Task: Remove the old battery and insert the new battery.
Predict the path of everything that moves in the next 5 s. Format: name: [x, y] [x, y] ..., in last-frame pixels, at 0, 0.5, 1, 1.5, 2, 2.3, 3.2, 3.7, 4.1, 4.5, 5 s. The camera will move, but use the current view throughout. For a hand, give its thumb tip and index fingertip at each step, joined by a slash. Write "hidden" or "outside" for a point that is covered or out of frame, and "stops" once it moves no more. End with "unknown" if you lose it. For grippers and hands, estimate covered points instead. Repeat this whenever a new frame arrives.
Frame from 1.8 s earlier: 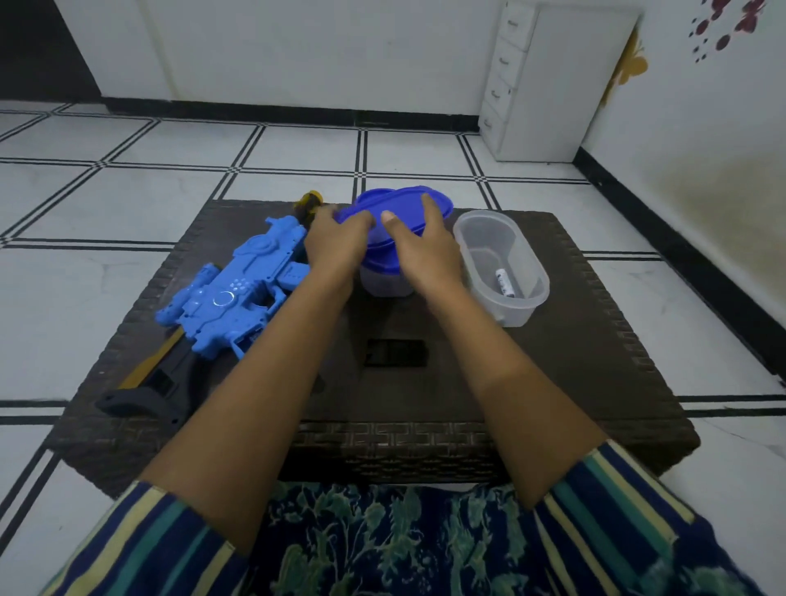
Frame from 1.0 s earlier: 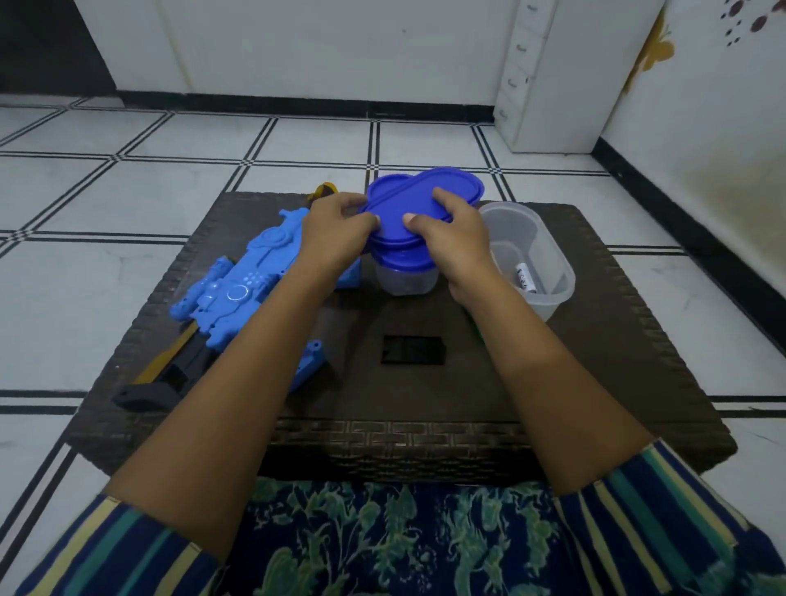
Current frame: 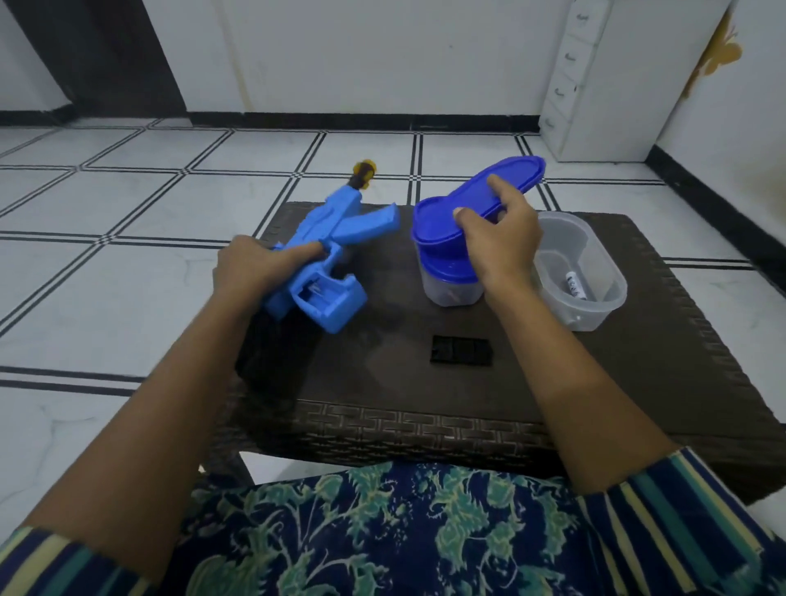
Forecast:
blue oval lid: [478, 199] [484, 197] [506, 195] [597, 188] [597, 220] [571, 230] [548, 235] [539, 238] [560, 249] [564, 245] [593, 249]
blue toy gun: [309, 252] [249, 251] [293, 270] [300, 271] [312, 268] [313, 266] [299, 285] stops
clear plastic container: [451, 285] [451, 285] [451, 285] [451, 285] [451, 285] [451, 285] [451, 285] [451, 285] [451, 285] [451, 285] [461, 263]
blue oval lid: [445, 258] [445, 258] [445, 258] [445, 258] [445, 258] [445, 258] [445, 258] [445, 258] [445, 258] [445, 258] [457, 220]
left hand: [327, 244]/[286, 264] [269, 253]/[236, 267] [320, 271]/[264, 273] [321, 277]/[256, 266] [335, 280]/[266, 276] [334, 278]/[272, 261] [543, 318]/[541, 296] [542, 285]/[545, 274] [553, 326]/[564, 266] [555, 317]/[564, 266] [487, 265]/[483, 238]
right hand: [464, 209]/[495, 176] [494, 210]/[548, 155] [518, 185]/[518, 187] [628, 170]/[582, 160] [550, 221]/[577, 207] [527, 245]/[554, 227] [525, 260]/[549, 230] [549, 233]/[554, 230] [603, 260]/[592, 258] [609, 254]/[596, 258] [610, 252]/[598, 269]

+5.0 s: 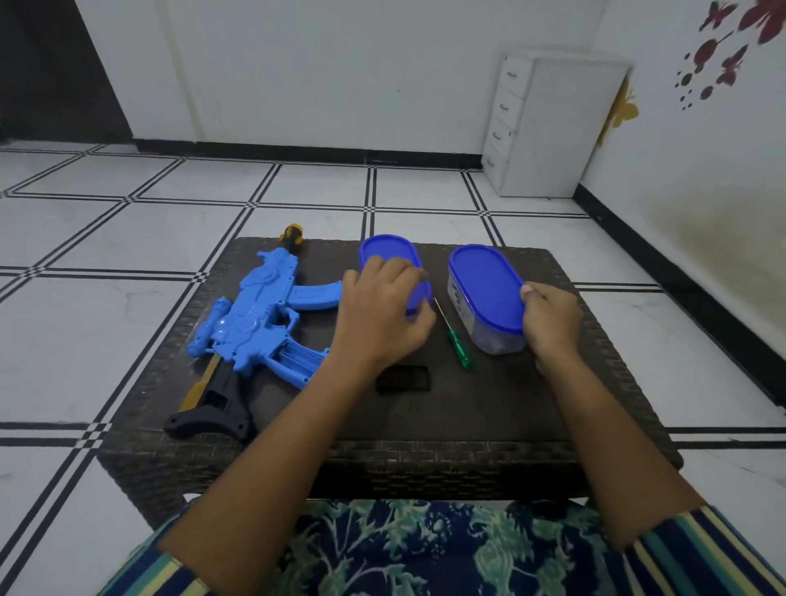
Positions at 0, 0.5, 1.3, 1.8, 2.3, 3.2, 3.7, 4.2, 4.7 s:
clear plastic container: [399, 301] [394, 281] [396, 290] [395, 304] [395, 302] [390, 311] [393, 311] [373, 298] [370, 298]
blue oval lid: [393, 264] [385, 248] [391, 258] [382, 267] [378, 265] [372, 268] [371, 268] [320, 247] [349, 247]
black battery cover: [404, 379] [404, 379] [404, 379] [407, 377] [429, 343] hidden hidden hidden hidden
left hand: [425, 301]/[421, 276] [397, 273]/[382, 248] [392, 280]/[393, 279] [375, 312]/[367, 308] [376, 308]/[373, 303] [388, 321]/[368, 308] [390, 314]/[371, 306] [307, 243]/[290, 264] [312, 225]/[303, 243]
right hand: [530, 287]/[523, 300] [549, 269]/[559, 263] [369, 310]/[399, 260] [393, 372]/[416, 339] [427, 351]/[440, 347] [369, 331]/[396, 272] [366, 341]/[404, 268] [365, 349]/[404, 268] [383, 288]/[380, 227]

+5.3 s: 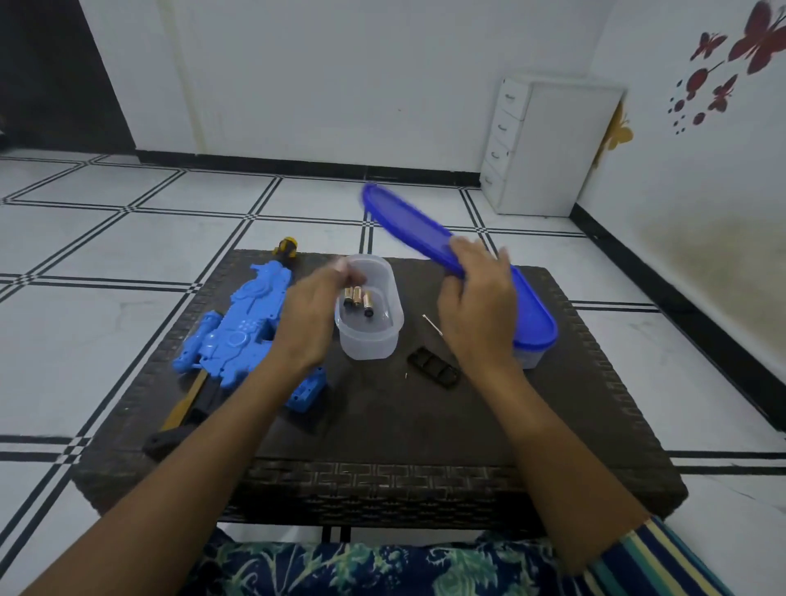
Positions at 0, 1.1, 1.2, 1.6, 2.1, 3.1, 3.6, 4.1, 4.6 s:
blue oval lid: [418, 230] [506, 295] stops
copper and black AA battery: [367, 304] hidden hidden hidden [359, 277] [316, 350] [298, 323] [304, 340] [298, 373]
left hand: [342, 257]/[366, 282] [350, 337]/[350, 320] [346, 341]/[351, 317] [329, 339]/[347, 319] [297, 327]/[309, 293] [298, 358]/[305, 346] [286, 349]/[289, 339] [259, 343]/[274, 333] [254, 352]/[277, 341]
right hand: [455, 275]/[455, 241] [374, 284]/[366, 271] [371, 299]/[358, 289] [379, 310]/[372, 302] [340, 287]/[353, 274] [323, 333]/[323, 332] [290, 332]/[291, 302] [307, 351]/[306, 340] [297, 367]/[293, 366]

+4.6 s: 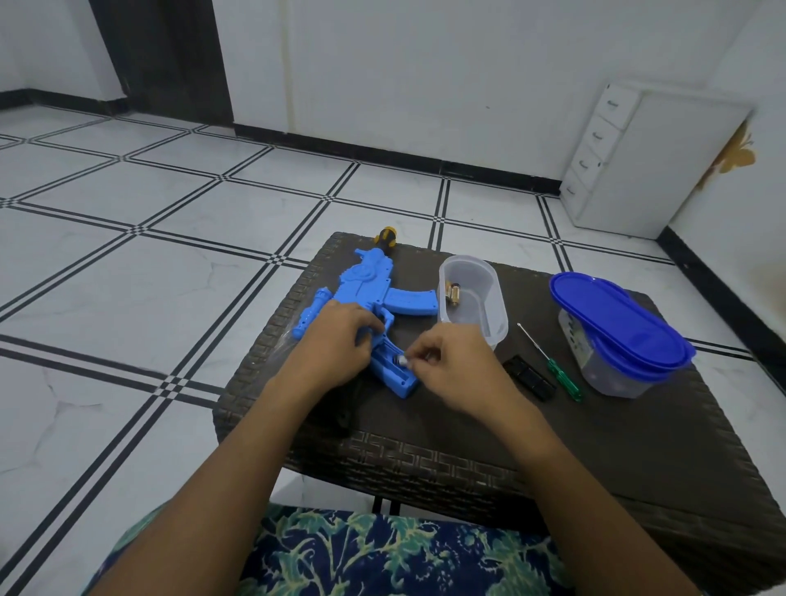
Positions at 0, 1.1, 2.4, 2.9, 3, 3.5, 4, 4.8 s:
copper and black AA battery: [456, 295] [456, 295] [396, 365] [394, 360] [394, 360] hidden hidden hidden
copper and black AA battery: [450, 292] [450, 292] hidden hidden hidden hidden hidden [409, 293]
right hand: [408, 355]/[401, 353] [472, 285]/[466, 271] [402, 365]/[399, 360] [398, 366]/[391, 353] [394, 369]/[393, 355] [470, 278]/[465, 272] [449, 307]/[446, 300] [405, 303]/[408, 283]

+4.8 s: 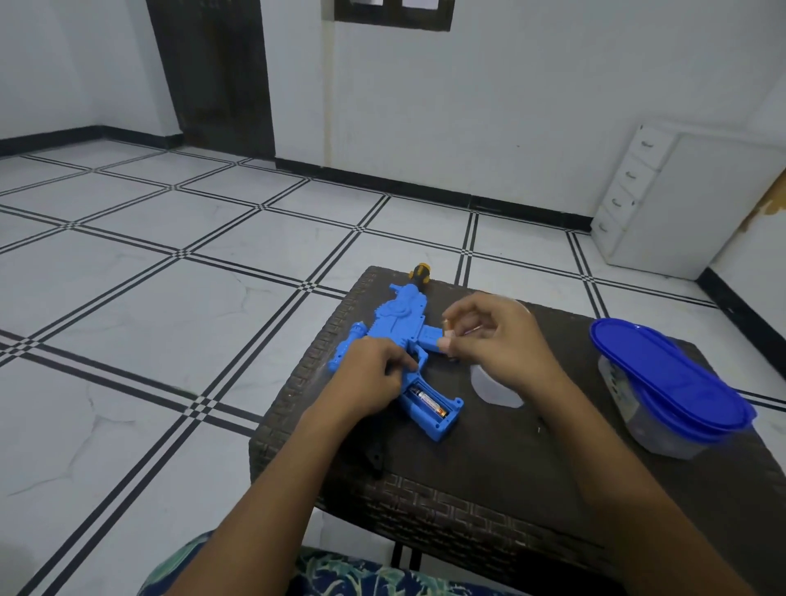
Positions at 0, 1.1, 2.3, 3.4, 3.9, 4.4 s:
clear plastic container: [496, 366] [496, 366] [496, 366] [518, 372] [516, 383] [543, 377]
blue oval lid: [672, 374] [672, 374] [598, 326] [512, 328] [507, 335] [512, 340]
copper and black AA battery: [447, 337] [423, 398] hidden hidden hidden hidden
left hand: [394, 364]/[416, 362] [392, 363]/[410, 363] [488, 338]/[495, 338] [491, 347]/[484, 342] [485, 324]/[490, 299] [489, 327]/[488, 300]
right hand: [442, 346]/[446, 325] [408, 417]/[413, 407] [609, 335]/[624, 326] [515, 345]/[516, 330] [515, 350]/[517, 322] [482, 379]/[521, 325]

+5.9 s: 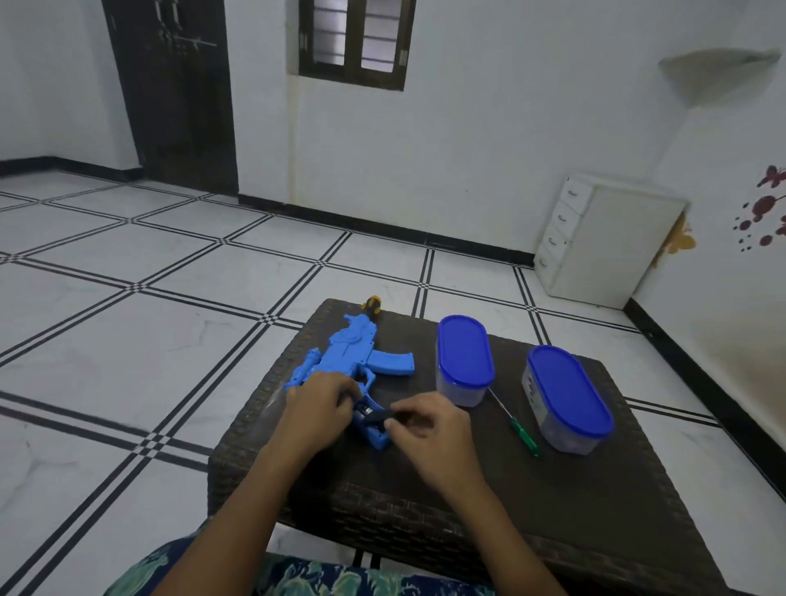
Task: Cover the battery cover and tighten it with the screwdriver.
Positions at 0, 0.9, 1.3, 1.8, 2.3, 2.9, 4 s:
tiny silver screw: [468, 436] [468, 436] hidden hidden hidden [464, 433] [387, 425]
left hand: [346, 396]/[364, 399] [362, 396]/[365, 394] [395, 440]/[366, 400] [393, 432]/[366, 391] [375, 404]/[358, 386] stops
right hand: [390, 422]/[389, 409] [385, 422]/[375, 407] [398, 431]/[379, 400] [394, 426]/[387, 408] [419, 414]/[416, 399] [465, 427]/[467, 427] [393, 420]/[391, 424]

